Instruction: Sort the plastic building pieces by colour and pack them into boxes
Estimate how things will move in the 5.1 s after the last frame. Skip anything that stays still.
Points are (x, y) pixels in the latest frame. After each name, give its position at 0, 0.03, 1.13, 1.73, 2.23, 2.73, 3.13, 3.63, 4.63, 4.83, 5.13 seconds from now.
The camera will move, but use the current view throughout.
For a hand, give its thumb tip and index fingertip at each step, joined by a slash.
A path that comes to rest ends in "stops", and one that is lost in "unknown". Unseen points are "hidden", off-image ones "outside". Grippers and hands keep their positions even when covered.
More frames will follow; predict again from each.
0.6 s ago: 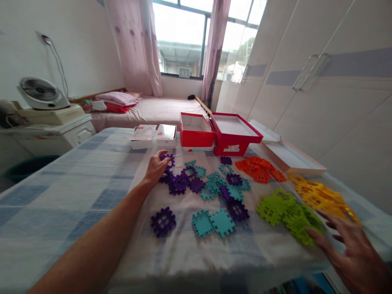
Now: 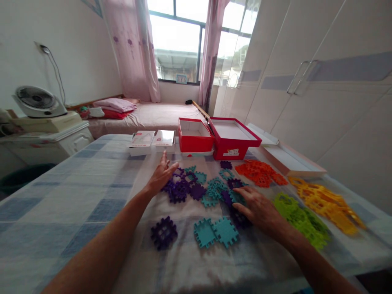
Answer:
bunch of purple building pieces: (179, 189) (179, 189) (181, 192) (178, 199) stops
bunch of teal building pieces: (214, 192) (214, 192) (214, 192) (214, 192) (211, 193) (209, 190) (211, 182) (199, 165) (193, 170) stops
left hand: (178, 163)/(167, 150) (176, 162)/(167, 151) (174, 165)/(177, 171) (178, 167)/(181, 173) (178, 167)/(180, 173) (178, 167)/(181, 173) (177, 166)/(180, 174) (177, 167)/(180, 174) (182, 176)/(185, 170) stops
right hand: (235, 202)/(233, 190) (235, 201)/(233, 191) (193, 176)/(190, 175) (216, 208)/(209, 179) (212, 203)/(206, 184) (213, 192)/(206, 185) (219, 181)/(210, 178) (206, 159)/(199, 160) (222, 180)/(219, 172) (209, 167)/(210, 159) (223, 171)/(224, 167)

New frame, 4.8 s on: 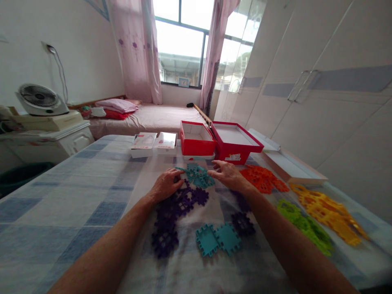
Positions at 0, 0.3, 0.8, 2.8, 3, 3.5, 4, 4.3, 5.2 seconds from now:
teal square building piece: (208, 240) (208, 240) (208, 240) (208, 240) (208, 240) (208, 240) (208, 240) (208, 240) (212, 230)
small teal building piece: hidden (225, 177) hidden (240, 191) (241, 183) (210, 176) hidden hidden hidden
left hand: (184, 180)/(187, 172) (183, 179)/(186, 173) (183, 178)/(186, 178) (181, 173)/(183, 176) (183, 175)/(185, 176) (185, 176)/(186, 182) (185, 177)/(183, 186) stops
right hand: (212, 172)/(213, 164) (226, 176)/(227, 173) (228, 181)/(226, 179) (245, 197)/(236, 187) (242, 189)/(235, 177) (210, 186)/(210, 175) (220, 224)/(213, 206) (232, 256)/(222, 236) (239, 253)/(223, 223)

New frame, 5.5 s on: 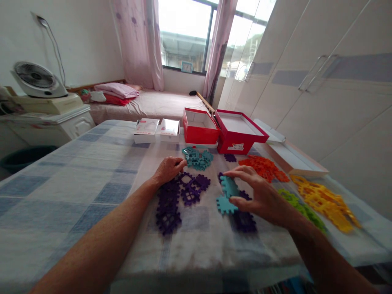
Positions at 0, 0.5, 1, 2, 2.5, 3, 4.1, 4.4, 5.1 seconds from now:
teal square building piece: (229, 186) (199, 166) (199, 166) (199, 166) hidden hidden hidden hidden hidden
teal square building piece: (226, 205) (226, 205) (214, 173) hidden hidden hidden hidden hidden hidden
purple window building piece: (168, 220) (168, 220) (168, 220) (183, 224) (202, 219) (205, 221) (219, 216) (230, 213) (230, 213)
purple window building piece: (245, 221) (245, 221) (245, 221) (245, 221) (245, 221) (248, 221) (264, 197) stops
bunch of purple building pieces: (184, 189) (184, 189) (184, 189) (193, 192) (206, 190) (214, 194) (229, 187) (232, 182) (232, 182)
left hand: (186, 162)/(184, 172) (186, 162)/(184, 171) (187, 162)/(186, 172) (182, 157)/(183, 159) (185, 172)/(178, 174) (198, 215)/(198, 186) (204, 192)/(206, 186) (212, 191)/(214, 186) (210, 182)/(212, 182)
right hand: (231, 198)/(223, 176) (213, 187)/(210, 173) (210, 183)/(209, 168) (187, 213)/(181, 200) (224, 203)/(222, 182) (247, 230)/(244, 207) (220, 228)/(215, 209) (235, 223)/(232, 203) (242, 173)/(240, 167)

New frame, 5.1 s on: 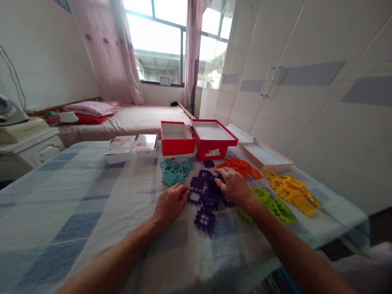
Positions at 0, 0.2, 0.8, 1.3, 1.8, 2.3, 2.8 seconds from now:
purple window building piece: (226, 200) (226, 200) (226, 200) (226, 200) (226, 200) (225, 193) (224, 191)
small purple building piece: (209, 164) (208, 163) (215, 158) hidden hidden hidden hidden
left hand: (188, 192)/(190, 191) (184, 193)/(188, 193) (182, 193)/(187, 193) (182, 192)/(187, 192) (184, 192)/(188, 192) (202, 229)/(204, 211) (198, 210)/(198, 215)
right hand: (217, 178)/(215, 172) (209, 163)/(212, 162) (219, 157)/(215, 155) (229, 186)/(221, 179) (230, 185)/(222, 178) (228, 198)/(227, 190) (216, 221)/(216, 228)

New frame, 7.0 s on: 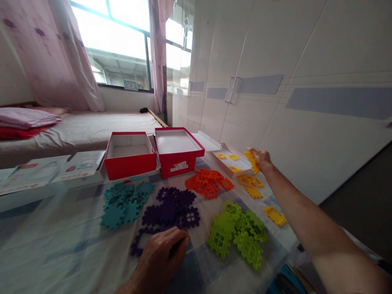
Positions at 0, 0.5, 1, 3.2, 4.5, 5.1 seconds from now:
yellow building piece: (254, 192) (254, 192) (254, 192) (254, 192) (251, 184) hidden

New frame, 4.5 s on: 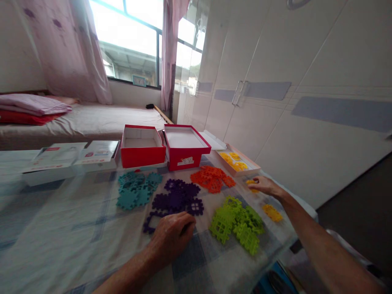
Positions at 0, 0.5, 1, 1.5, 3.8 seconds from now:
yellow square building piece: (273, 212) (273, 212) (266, 187) hidden hidden
right hand: (248, 184)/(250, 183) (259, 198)/(261, 192) (260, 188)/(261, 182) (209, 154)/(204, 147) unknown

